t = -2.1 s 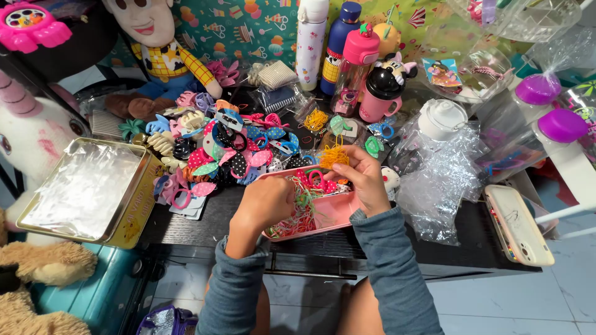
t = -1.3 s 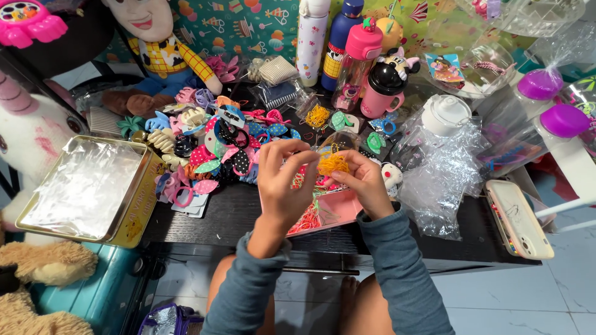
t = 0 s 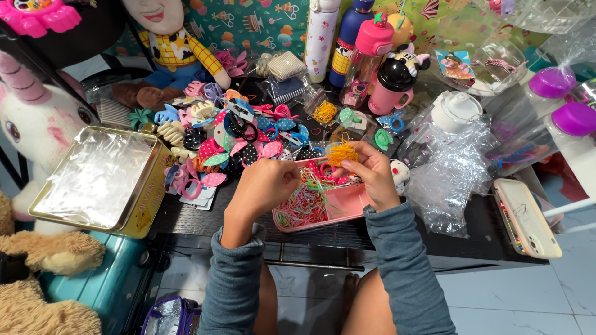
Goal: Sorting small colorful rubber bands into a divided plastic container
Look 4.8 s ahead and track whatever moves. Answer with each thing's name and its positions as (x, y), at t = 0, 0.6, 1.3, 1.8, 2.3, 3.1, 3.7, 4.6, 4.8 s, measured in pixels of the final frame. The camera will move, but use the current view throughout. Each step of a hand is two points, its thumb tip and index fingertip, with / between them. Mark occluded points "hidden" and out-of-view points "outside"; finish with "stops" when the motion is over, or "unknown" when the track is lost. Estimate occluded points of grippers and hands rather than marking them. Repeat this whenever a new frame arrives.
small clear bag of yellow rubber bands: (341, 154) (341, 154) (330, 162) (338, 152) (351, 149) stops
left hand: (295, 185)/(293, 185) (293, 184)/(292, 182) (326, 144)/(329, 146) (312, 142)/(320, 136) (300, 215)/(300, 201) (303, 207)/(303, 200) (298, 194)/(301, 176) (301, 205)/(300, 204) (307, 196)/(303, 195)
right hand: (342, 161)/(343, 146) (341, 162)/(342, 148) (323, 172)/(325, 158) (338, 161)/(339, 148) (352, 156)/(354, 147) stops

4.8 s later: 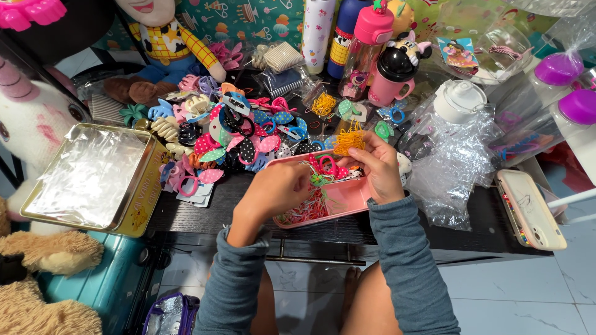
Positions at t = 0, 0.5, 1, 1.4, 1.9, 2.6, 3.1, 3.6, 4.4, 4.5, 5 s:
small clear bag of yellow rubber bands: (349, 141) (349, 141) (348, 141) (349, 142) (349, 143) (339, 146) (337, 147) (327, 159) (336, 151) stops
left hand: (306, 191)/(301, 189) (301, 183)/(300, 177) (293, 177)/(294, 175) (317, 177)/(319, 176) (295, 165)/(301, 165) (276, 176)/(275, 173) (278, 177)/(277, 179) (320, 143)/(319, 144) (281, 185)/(286, 175) (289, 186)/(289, 172) (284, 208)/(291, 206)
right hand: (349, 150)/(351, 141) (348, 150)/(351, 140) (348, 151)/(350, 140) (348, 150)/(350, 141) (349, 152)/(350, 142) (339, 154)/(340, 141) (338, 156)/(339, 142) (321, 170)/(321, 155) (337, 161)/(337, 146) stops

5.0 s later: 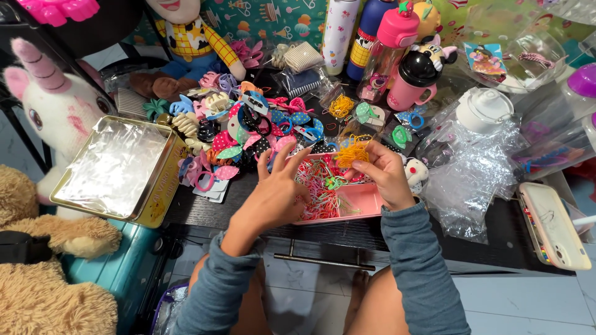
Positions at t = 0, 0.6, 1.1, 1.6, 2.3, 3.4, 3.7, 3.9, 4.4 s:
left hand: (299, 206)/(306, 205) (301, 202)/(306, 194) (313, 174)/(313, 171) (319, 168)/(322, 164) (343, 136)/(346, 140) (313, 176)/(309, 171) (307, 172)/(304, 168) (327, 155)/(323, 155) (350, 159)/(328, 116)
right hand: (353, 162)/(354, 149) (352, 162)/(353, 149) (353, 160)/(356, 148) (351, 160)/(354, 149) (341, 166)/(343, 155) (351, 159)/(352, 149) (351, 160)/(351, 147) (347, 162)/(349, 147) (357, 161)/(361, 143)

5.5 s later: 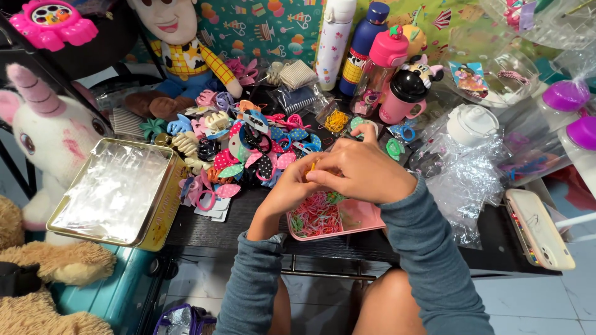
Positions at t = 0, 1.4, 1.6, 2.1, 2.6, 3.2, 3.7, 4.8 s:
small clear bag of yellow rubber bands: (314, 167) (292, 154) (293, 155) (294, 155) (294, 154) (295, 155) (300, 157) (296, 154)
left hand: (333, 181)/(337, 156) (301, 155)/(299, 139) (303, 155)/(301, 139) (303, 156)/(302, 140) (305, 157)/(303, 140) (308, 158)/(306, 141) (315, 160)/(312, 142) (308, 154)/(305, 140)
right hand: (310, 171)/(319, 178) (366, 210)/(352, 197) (375, 198)/(354, 186) (358, 198)/(366, 199) (313, 207)/(311, 203) (327, 194)/(319, 191) (347, 181)/(343, 178) (323, 189)/(325, 184)

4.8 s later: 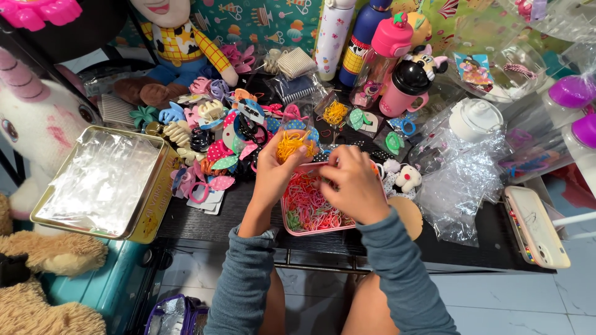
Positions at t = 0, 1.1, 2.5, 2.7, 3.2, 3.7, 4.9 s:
small clear bag of yellow rubber bands: (295, 146) (303, 152) (303, 153) (303, 153) (300, 153) (301, 152) (314, 163)
left hand: (308, 147)/(305, 132) (317, 158)/(316, 140) (317, 158)/(317, 141) (316, 158)/(316, 140) (315, 157)/(314, 139) (316, 156)/(316, 139) (328, 172)/(329, 151)
right hand: (322, 183)/(324, 179) (361, 181)/(347, 177) (314, 227)/(332, 223) (314, 223)/(323, 217) (334, 184)/(331, 174) (351, 169)/(345, 164) (361, 139)/(359, 138)

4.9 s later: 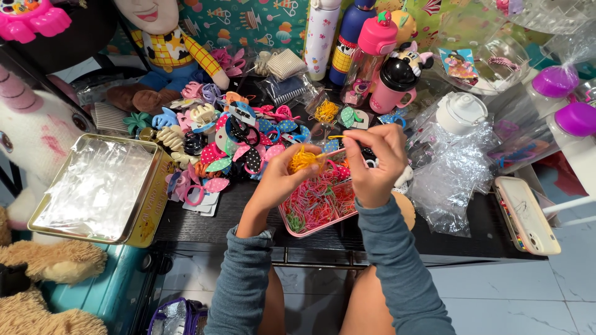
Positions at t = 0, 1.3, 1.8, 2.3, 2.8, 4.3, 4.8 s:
small clear bag of yellow rubber bands: (304, 161) (297, 152) (297, 152) (298, 153) (297, 153) (295, 154) (321, 173)
pink polka-dot bow hair tie: (339, 170) (335, 160) (343, 159) (347, 158) (358, 165) hidden hidden
left hand: (319, 169)/(319, 149) (307, 155)/(307, 139) (309, 155)/(308, 139) (310, 157)/(311, 141) (310, 158)/(310, 141) (285, 138)/(302, 140) (310, 151)/(313, 144)
right hand: (347, 135)/(344, 135) (338, 167)/(335, 162) (345, 167)/(342, 162) (346, 166)/(350, 142) (345, 163)/(339, 159) (314, 168)/(313, 166) (333, 153)/(328, 154)

